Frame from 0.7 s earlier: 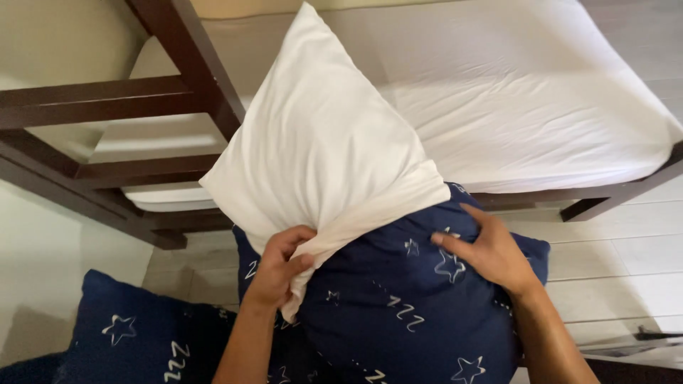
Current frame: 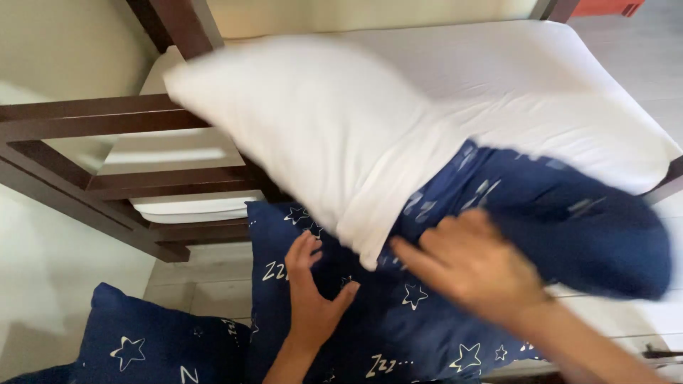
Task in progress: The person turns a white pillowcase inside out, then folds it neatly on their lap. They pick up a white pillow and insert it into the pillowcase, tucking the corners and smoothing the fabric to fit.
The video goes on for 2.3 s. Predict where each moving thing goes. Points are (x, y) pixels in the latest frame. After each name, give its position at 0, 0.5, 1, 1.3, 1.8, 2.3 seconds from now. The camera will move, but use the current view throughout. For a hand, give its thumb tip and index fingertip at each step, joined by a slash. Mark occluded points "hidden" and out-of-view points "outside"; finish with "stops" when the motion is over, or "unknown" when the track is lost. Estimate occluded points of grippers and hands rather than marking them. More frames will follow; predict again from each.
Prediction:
white pillowcase: (326, 133) (315, 194) (327, 186) (321, 184) (316, 176) (309, 196)
navy star-patterned pillow: (523, 213) (460, 244) (458, 267) (453, 264) (428, 287) (462, 283)
left hand: (358, 282)/(312, 238) (337, 272)/(333, 249) (327, 262)/(305, 242) (341, 233)/(347, 239) (299, 264)/(314, 281) (390, 240)/(397, 205)
right hand: (428, 251)/(400, 239) (410, 308)/(376, 275) (410, 352)/(381, 307) (403, 352)/(377, 314) (467, 282)/(461, 215) (367, 326)/(382, 263)

